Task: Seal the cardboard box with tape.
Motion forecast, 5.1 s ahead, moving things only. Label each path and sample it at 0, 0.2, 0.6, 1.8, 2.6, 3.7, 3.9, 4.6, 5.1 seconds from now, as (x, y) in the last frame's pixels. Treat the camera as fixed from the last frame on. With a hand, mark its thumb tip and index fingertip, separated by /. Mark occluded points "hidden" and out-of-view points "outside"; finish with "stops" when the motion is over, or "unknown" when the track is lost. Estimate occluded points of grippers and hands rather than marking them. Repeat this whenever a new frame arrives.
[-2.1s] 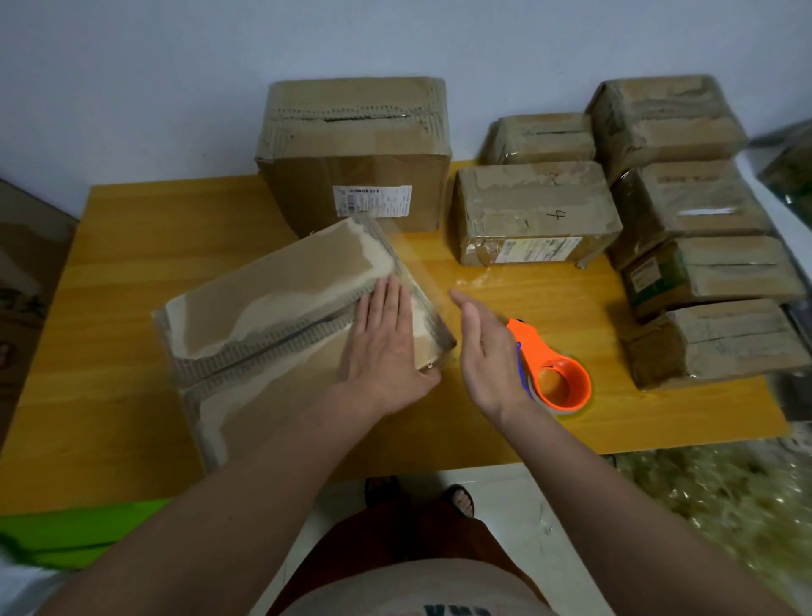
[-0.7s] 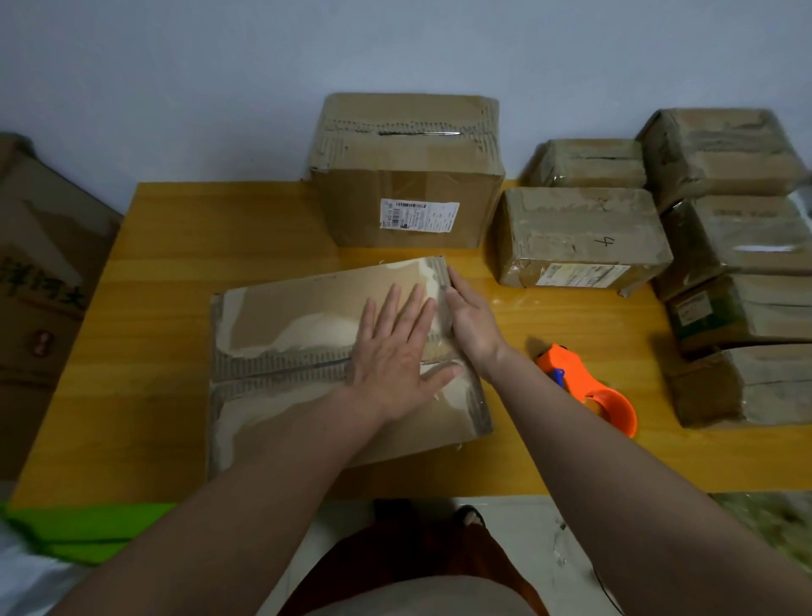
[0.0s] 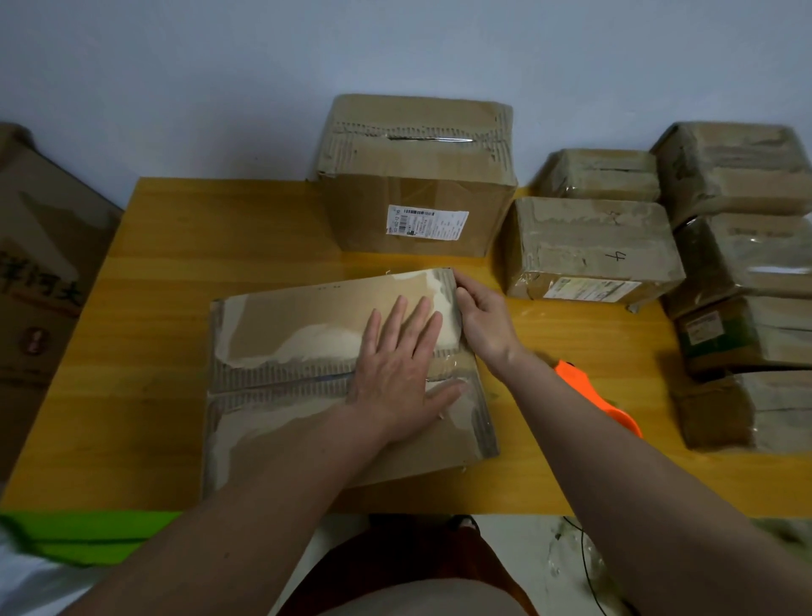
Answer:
cardboard box with torn pale patches: (343, 378) (345, 379) (342, 384) (331, 366) (349, 353) (348, 389) (350, 380) (358, 351) (358, 352)
orange and blue tape dispenser: (596, 399) (596, 399) (596, 399) (596, 399) (596, 399) (596, 399) (596, 399) (596, 399) (583, 410)
left hand: (466, 378)/(437, 308) (465, 377)/(437, 308) (464, 373)/(434, 305) (441, 344)/(418, 293) (287, 356)/(251, 313) (432, 524)/(442, 410) (461, 474)/(443, 373) (507, 412)/(484, 317) (521, 400)/(492, 322)
right hand: (456, 291)/(444, 274) (459, 271)/(462, 262) (430, 270)/(428, 253) (521, 376)/(482, 371) (400, 282)/(401, 266) (467, 354)/(505, 327) (469, 379)/(466, 351) (519, 354)/(518, 334) (562, 417)/(609, 414)

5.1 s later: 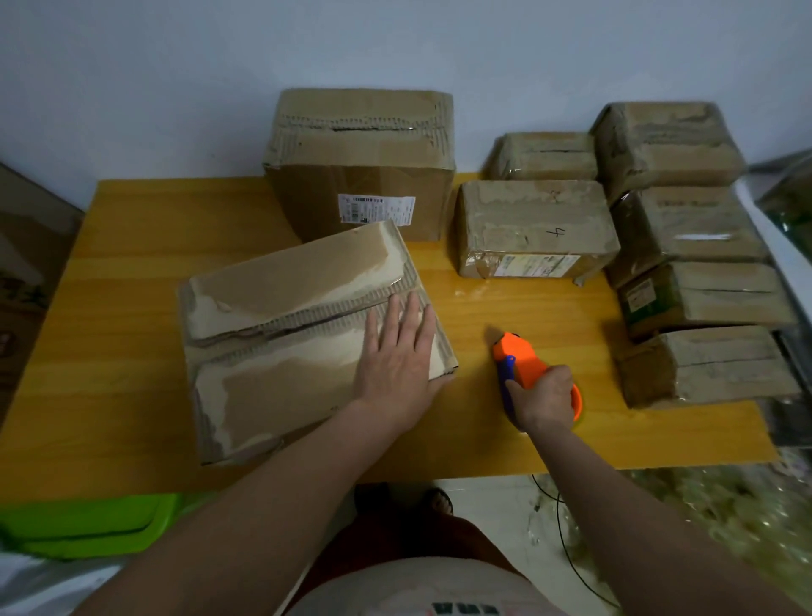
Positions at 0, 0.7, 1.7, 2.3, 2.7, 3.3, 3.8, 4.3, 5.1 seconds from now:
cardboard box with torn pale patches: (311, 333) (302, 329) (302, 329) (302, 329) (302, 329) (302, 329) (303, 326) (292, 327) (297, 335)
orange and blue tape dispenser: (530, 377) (475, 336) (459, 360) (436, 316) (418, 281) (413, 274) (442, 344) (440, 343) (461, 399)
left hand: (459, 366)/(428, 296) (424, 262)/(417, 251) (424, 270)/(423, 278) (394, 207)/(396, 207) (390, 203)/(392, 203) (399, 225)/(394, 233) (399, 222)/(377, 238) (386, 273)/(402, 241) (396, 332)/(413, 295)
right hand: (507, 384)/(551, 378) (487, 376)/(484, 368) (451, 376)/(444, 375) (416, 301)/(414, 328) (395, 261)/(399, 287) (393, 253)/(390, 278) (425, 321)/(421, 356) (420, 322)/(418, 357) (446, 386)/(442, 416)

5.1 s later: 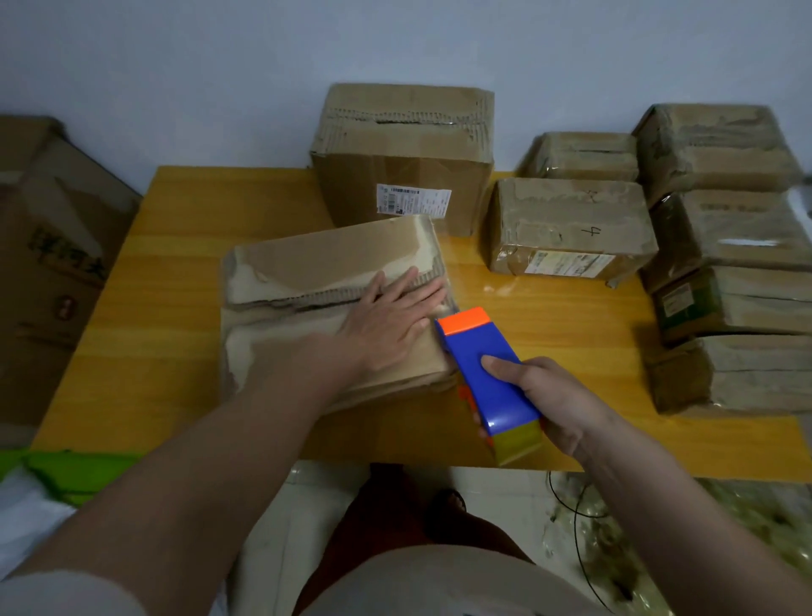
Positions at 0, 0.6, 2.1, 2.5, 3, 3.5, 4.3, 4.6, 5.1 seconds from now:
orange and blue tape dispenser: (488, 381) (501, 426) (527, 447) (552, 384) (557, 381) (566, 379) stops
left hand: (426, 316)/(445, 281) (440, 327)/(459, 292) (477, 359)/(448, 287) (477, 366)/(447, 283) (470, 375)/(433, 284) (465, 362)/(431, 284) (453, 347)/(434, 287) (432, 317)/(429, 283) (435, 296)/(417, 252)
right hand: (474, 365)/(469, 396) (496, 416)/(490, 438) (518, 442)/(533, 471) (537, 392)/(561, 402) (540, 372)/(543, 376) (473, 352)/(464, 346) (453, 287)/(457, 266) (439, 273)/(436, 268) (433, 245)/(430, 231)

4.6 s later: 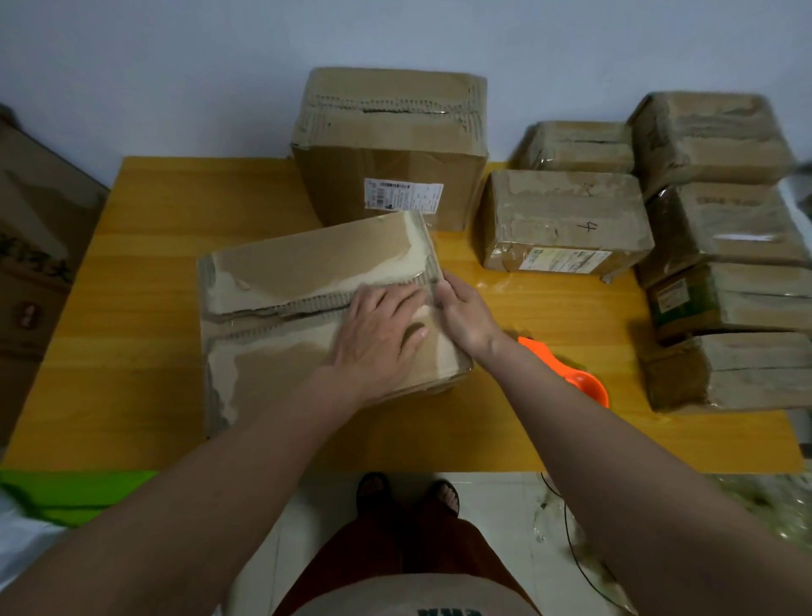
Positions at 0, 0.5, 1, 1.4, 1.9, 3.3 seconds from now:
left hand: (429, 325)/(424, 286) (431, 301)/(410, 253) (431, 301)/(409, 255) (431, 299)/(407, 250) (418, 293)/(405, 249) (244, 374)/(197, 339)
right hand: (434, 277)/(431, 269) (427, 245)/(423, 229) (426, 216)/(421, 201) (410, 220)/(418, 202) (424, 263)/(425, 248) (408, 314)/(453, 295)

